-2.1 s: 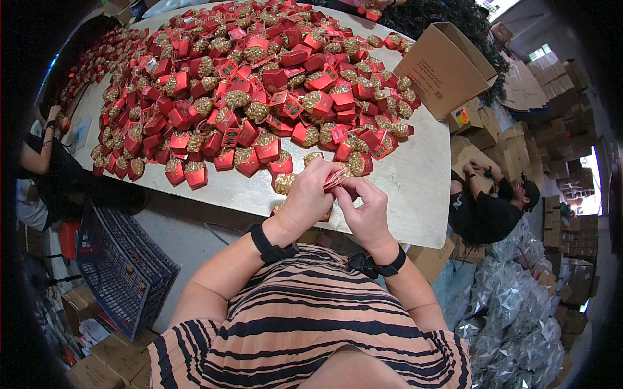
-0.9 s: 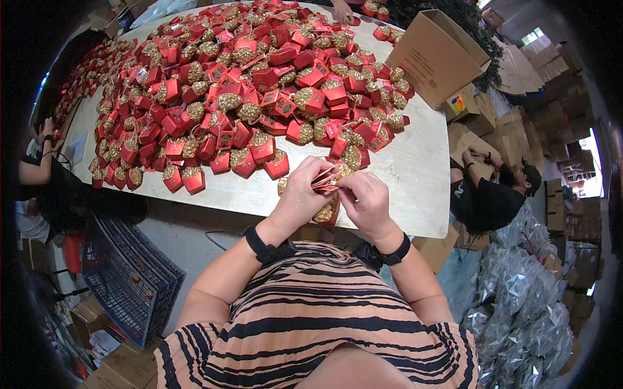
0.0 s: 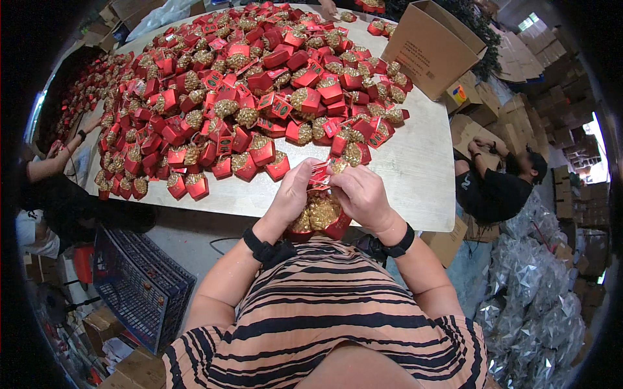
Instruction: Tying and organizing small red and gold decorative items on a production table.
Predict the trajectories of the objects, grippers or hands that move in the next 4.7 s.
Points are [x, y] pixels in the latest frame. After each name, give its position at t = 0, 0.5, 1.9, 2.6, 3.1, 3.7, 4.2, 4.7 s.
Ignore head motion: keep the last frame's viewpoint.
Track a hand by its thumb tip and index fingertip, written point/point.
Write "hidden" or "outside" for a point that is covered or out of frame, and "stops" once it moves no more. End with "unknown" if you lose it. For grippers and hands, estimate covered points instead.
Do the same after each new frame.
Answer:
bunch of red and gold ornaments with tags: [319, 209] [322, 207] [301, 218] stops
left hand: [308, 161]/[328, 169] [325, 174]/[327, 171] [291, 160]/[305, 172] [297, 166]/[310, 180] [307, 166]/[316, 177] [296, 159]/[311, 174] [304, 162]/[316, 180] [311, 168]/[318, 175]
right hand: [335, 188]/[334, 181] [332, 190]/[327, 174] [315, 181]/[318, 175] [318, 185]/[320, 181] [325, 182]/[324, 176] [317, 185]/[316, 178] [320, 187]/[320, 181] [330, 185]/[332, 179]

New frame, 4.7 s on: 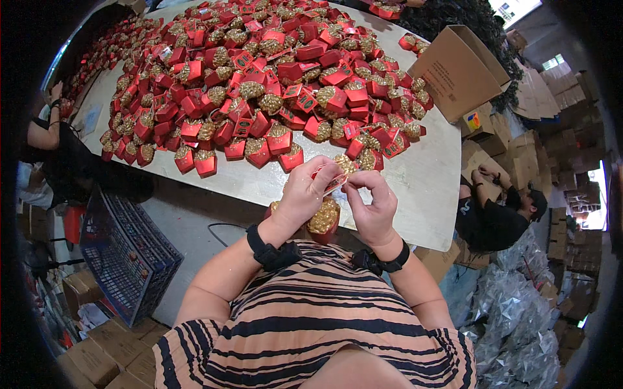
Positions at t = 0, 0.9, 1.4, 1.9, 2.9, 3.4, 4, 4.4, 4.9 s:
bunch of red and gold ornaments with tags: [319, 211] [323, 208] [323, 209] [319, 210] [317, 211] [319, 208] [315, 204] [317, 205] [373, 202]
left hand: [335, 164]/[338, 173] [327, 152]/[336, 173] [324, 149]/[336, 175] [311, 141]/[330, 167] [325, 152]/[333, 177] [328, 156]/[334, 171] [325, 155]/[333, 169] [336, 166]/[337, 169] [400, 175]/[400, 179]
right hand: [349, 185]/[353, 180] [352, 183]/[358, 176] [347, 182]/[349, 174] [348, 177]/[351, 173] [341, 181]/[344, 177] [343, 179]/[346, 173] [345, 174]/[350, 170] [351, 177]/[356, 172] [406, 186]/[410, 184]

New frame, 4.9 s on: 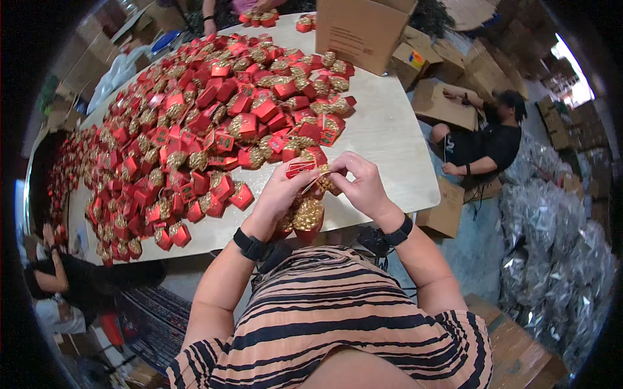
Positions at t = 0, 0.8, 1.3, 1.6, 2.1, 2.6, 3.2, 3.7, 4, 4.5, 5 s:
bunch of red and gold ornaments with tags: [305, 209] [345, 182] [349, 180] [346, 185] [348, 191] [354, 190] [364, 179] [366, 177] [366, 175] [367, 171] [363, 161]
left hand: [317, 170]/[322, 172] [350, 148]/[350, 155] [352, 146]/[355, 153] [348, 151]/[351, 156] [353, 160]/[353, 162] [355, 168]/[354, 156] [364, 163]/[361, 148] [365, 164]/[368, 153] [363, 167]/[363, 155] [371, 146]/[375, 149] [361, 127]/[366, 129]
right hand: [333, 176]/[335, 171] [382, 156]/[379, 157] [361, 151]/[358, 152] [357, 151]/[357, 151] [354, 157]/[356, 157] [357, 161]/[356, 162] [366, 157]/[363, 163] [365, 156]/[365, 157] [364, 156]/[364, 156] [382, 138]/[380, 139] [416, 144]/[413, 145]

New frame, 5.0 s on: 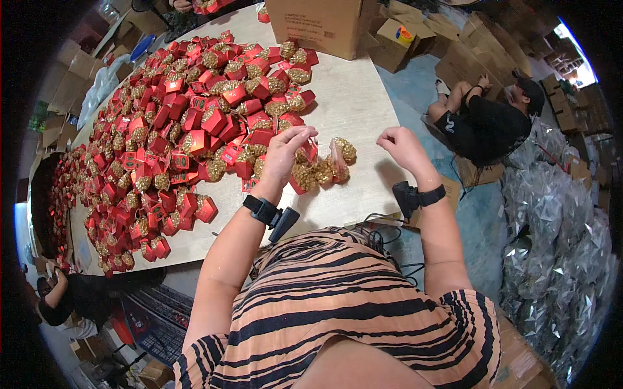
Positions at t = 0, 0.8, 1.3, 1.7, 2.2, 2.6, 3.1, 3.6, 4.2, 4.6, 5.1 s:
bunch of red and gold ornaments with tags: [311, 170] [308, 165] [306, 167] [330, 170] [326, 169] [310, 165] [283, 167] [264, 167] [233, 181] [232, 179] [226, 175]
left hand: [307, 131]/[315, 132] [296, 132]/[304, 132] [295, 138]/[299, 135] [329, 163]/[324, 162] [317, 139]/[324, 136] [303, 132]/[304, 129] [266, 137]/[267, 137] [238, 138]/[245, 142] [215, 158]/[219, 161] [207, 153]/[208, 158] [199, 152]/[202, 151]
right hand: [382, 141]/[380, 142] [342, 144]/[340, 140] [344, 129]/[341, 129] [365, 181]/[364, 178] [337, 139]/[334, 142] [320, 131]/[317, 136] [294, 131]/[294, 136] [272, 135]/[271, 138] [236, 152]/[232, 154] [236, 152]/[236, 151] [230, 163]/[231, 162]

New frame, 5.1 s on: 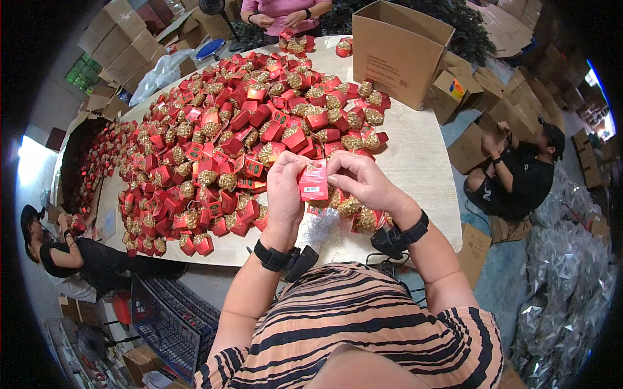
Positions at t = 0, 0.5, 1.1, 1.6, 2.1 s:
right hand: [331, 181]/[332, 180] [323, 164]/[325, 171] [329, 156]/[330, 164] [319, 161]/[318, 167] [325, 178]/[324, 180]

